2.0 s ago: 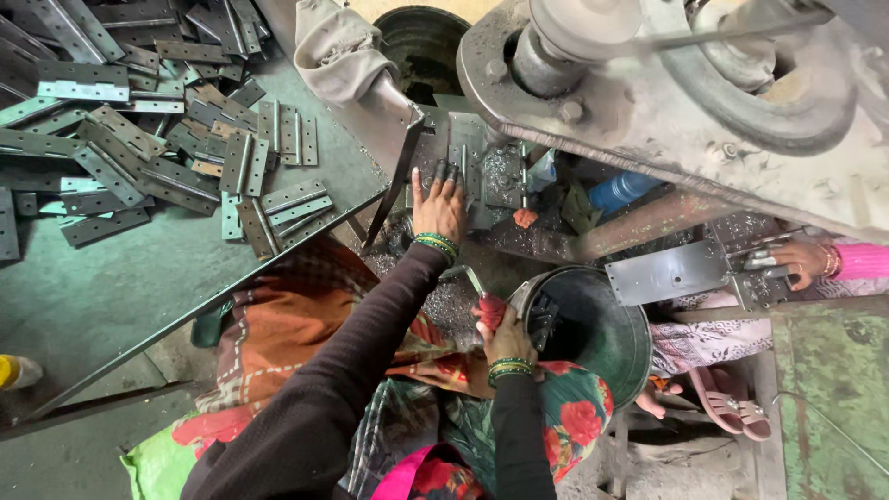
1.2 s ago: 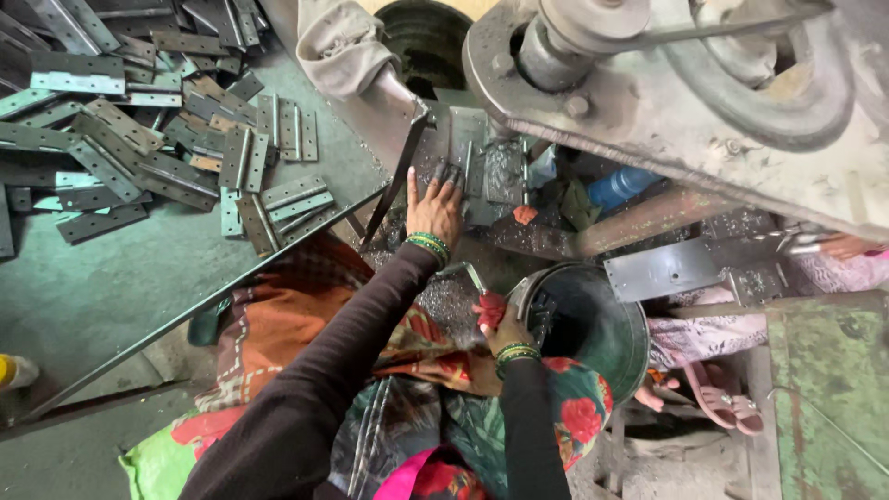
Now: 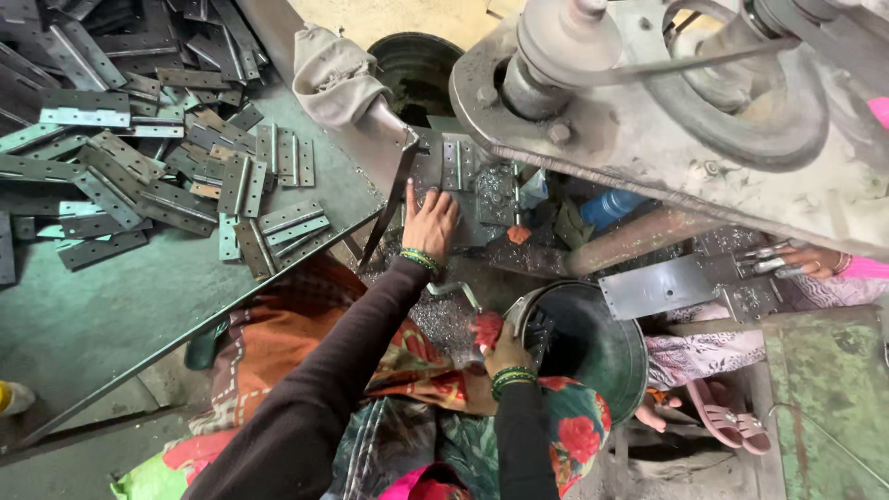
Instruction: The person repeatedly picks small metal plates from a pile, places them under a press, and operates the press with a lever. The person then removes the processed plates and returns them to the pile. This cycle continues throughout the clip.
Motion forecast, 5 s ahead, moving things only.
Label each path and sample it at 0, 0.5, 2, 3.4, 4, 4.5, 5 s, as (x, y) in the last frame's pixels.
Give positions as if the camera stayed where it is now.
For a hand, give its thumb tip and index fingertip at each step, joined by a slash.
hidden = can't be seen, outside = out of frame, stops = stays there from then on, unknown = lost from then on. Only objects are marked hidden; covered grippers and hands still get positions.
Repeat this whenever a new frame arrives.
grey steel hinge plate: (457, 167) (415, 221) hidden hidden hidden hidden hidden
shiny steel hinge plate: (293, 224) (293, 224) (281, 184) (460, 209) (458, 209) (457, 194) (459, 194)
left hand: (442, 222)/(452, 196) (413, 254)/(430, 224) (265, 192)/(268, 186) (469, 234)/(453, 211) (455, 239)/(449, 214) (449, 220)/(450, 204) (447, 229)/(452, 208)

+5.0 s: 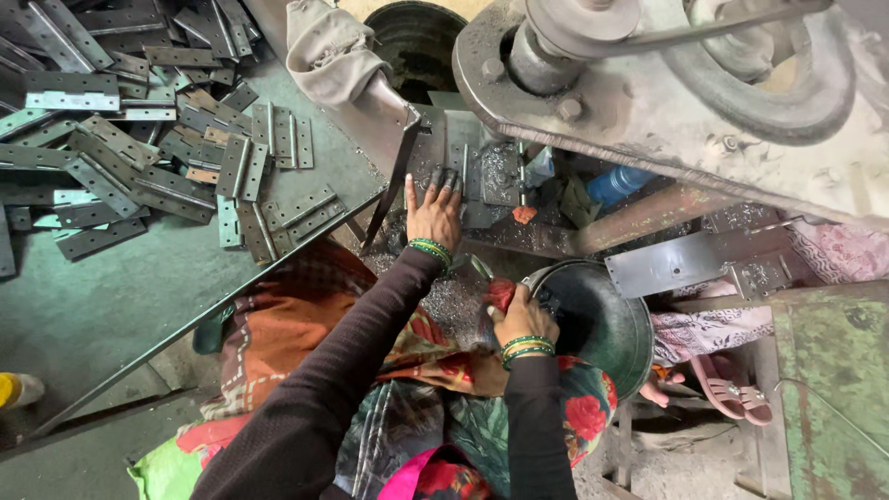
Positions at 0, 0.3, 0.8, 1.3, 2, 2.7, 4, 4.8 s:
crank lever with red grip: (499, 290) (484, 309) (483, 309) (483, 312) (478, 308) (479, 305) (489, 305) (498, 292)
shiny steel hinge plate: (463, 172) (463, 172) (462, 156) (461, 148) (463, 224) (464, 204) (460, 182) (461, 159)
left hand: (451, 208)/(455, 186) (449, 210)/(454, 188) (456, 187)/(455, 167) (454, 171)/(457, 155) (444, 244)/(454, 229) (461, 229)/(465, 199) (451, 211)/(453, 190) (450, 196)/(453, 170)
right hand: (493, 315)/(520, 295) (483, 326)/(504, 301) (480, 334)/(503, 301) (481, 328)/(509, 304) (480, 324)/(499, 296) (477, 320)/(498, 298) (491, 325)/(512, 300) (497, 322)/(520, 304)

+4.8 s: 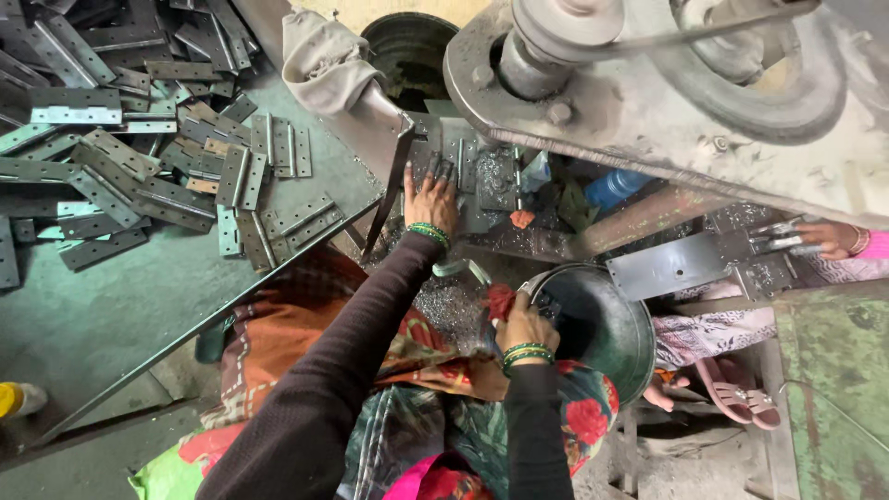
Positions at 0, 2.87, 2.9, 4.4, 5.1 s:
grey steel hinge plate: (307, 221) (384, 176) (401, 176) (456, 205) (457, 192)
left hand: (448, 203)/(451, 177) (399, 195)/(363, 186) (415, 199)/(380, 187) (458, 238)/(460, 197) (458, 225)/(453, 197)

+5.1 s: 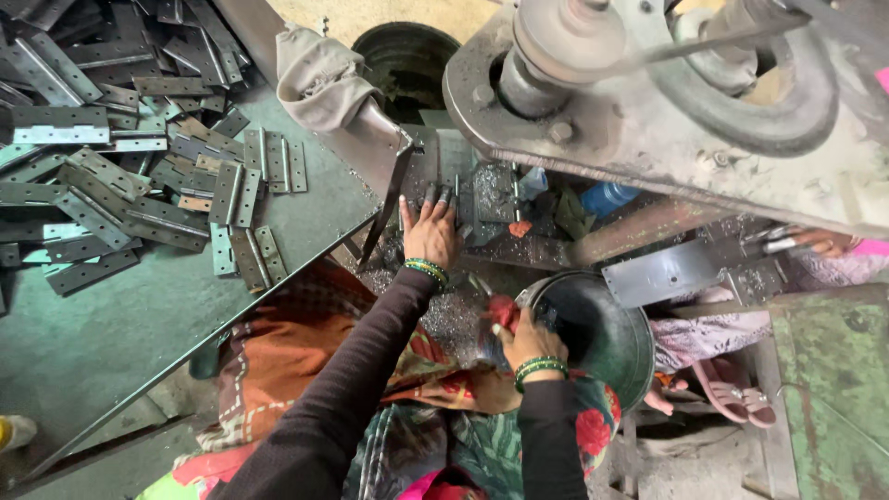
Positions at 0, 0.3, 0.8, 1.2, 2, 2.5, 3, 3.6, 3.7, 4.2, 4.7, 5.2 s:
crank lever with red grip: (501, 308) (488, 322) (488, 322) (500, 303) (484, 324) (487, 323) (492, 316) (483, 326) (477, 331) (482, 319) (468, 325) (478, 327)
grey steel hinge plate: (456, 203) (454, 204) (456, 202) (454, 202) (458, 186) (456, 172) (454, 176) (449, 174) (450, 176) (436, 225) (426, 196) (451, 206)
left hand: (457, 235)/(451, 207) (447, 222)/(450, 203) (447, 226)/(448, 204) (444, 225)/(448, 204) (451, 212)/(452, 193) (447, 193)/(450, 171) (452, 204)/(448, 175) (451, 194)/(450, 167) (455, 192)/(452, 160) (435, 254)/(439, 216) (440, 215)/(428, 203) (443, 235)/(447, 201)
right hand: (497, 330)/(524, 316) (480, 337)/(509, 324) (484, 333)/(512, 324) (495, 326)/(524, 317) (482, 339)/(508, 321) (489, 343)/(512, 320) (490, 344)/(514, 324) (487, 352)/(507, 323) (480, 359)/(502, 326) (483, 350)/(502, 328) (472, 348)/(492, 327) (480, 347)/(500, 326)

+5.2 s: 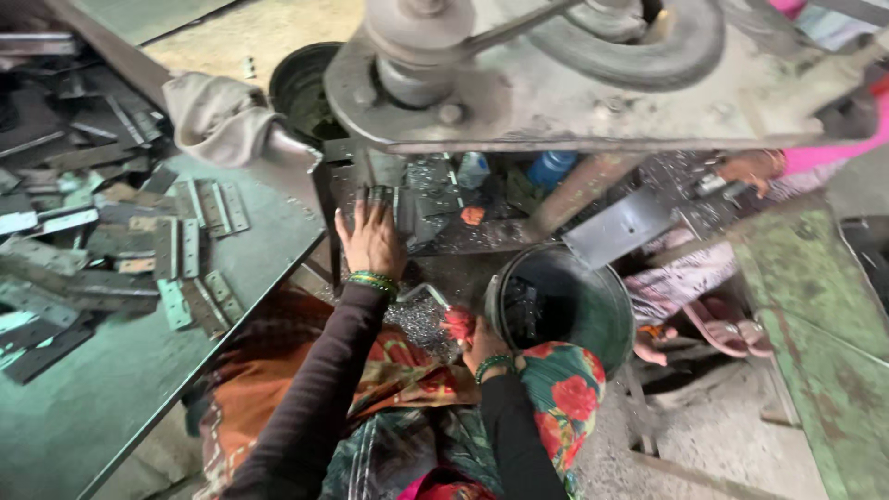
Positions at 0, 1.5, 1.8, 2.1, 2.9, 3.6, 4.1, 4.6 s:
crank lever with red grip: (457, 321) (469, 304) (460, 319) (467, 310) (461, 321) (463, 306) (464, 311) (456, 318)
grey steel hinge plate: (394, 210) (397, 195) (396, 193) (393, 179) (387, 168) (312, 243) hidden hidden
brownish steel hinge plate: (213, 303) (213, 303) (213, 303) (213, 303) (213, 303) (213, 303) (214, 289) (246, 267)
left hand: (394, 239)/(389, 206) (398, 228)/(394, 203) (397, 230)/(392, 203) (390, 218)/(392, 189) (394, 225)/(391, 190) (327, 265)/(316, 235) (220, 304)/(187, 293) (262, 274)/(242, 280)

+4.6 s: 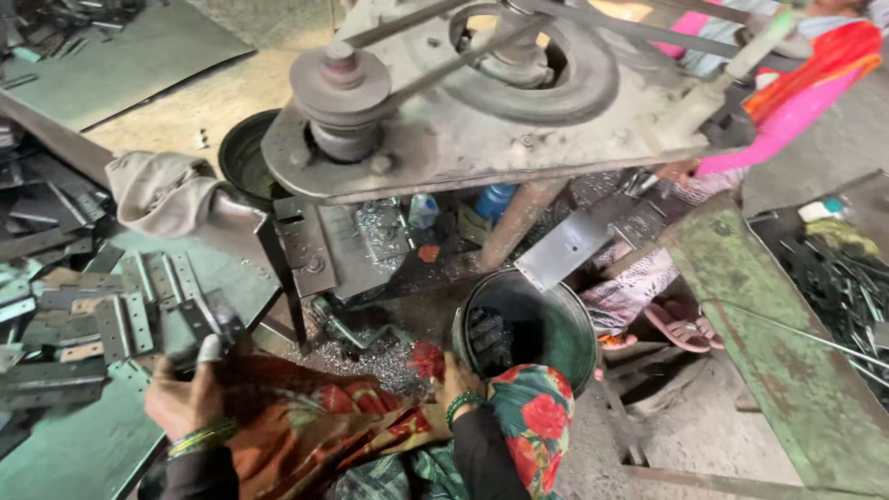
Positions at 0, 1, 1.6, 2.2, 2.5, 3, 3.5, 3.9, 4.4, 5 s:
crank lever with red grip: (425, 357) (437, 343) (433, 334) (439, 350) (430, 357) (434, 347) (435, 344) (433, 348) (433, 353) (427, 354)
brownish steel hinge plate: (199, 333) (354, 262) (350, 265) (348, 256) (345, 255) (339, 240) (335, 230) stops
left hand: (218, 339)/(197, 348) (375, 293)/(347, 261) (382, 296)/(351, 258) (357, 282)/(351, 256) (357, 277)/(348, 253) (353, 265)/(347, 241) (342, 250)/(340, 225) (344, 250)/(342, 234) (340, 250)/(340, 228) (357, 254)/(338, 225)
right hand: (433, 380)/(447, 354) (445, 368)/(464, 347) (439, 353)/(463, 333) (447, 369)/(466, 349) (434, 375)/(453, 348) (442, 366)/(455, 336) (445, 371)/(457, 339) (447, 370)/(458, 344) (449, 377)/(455, 348) (440, 374)/(448, 350)

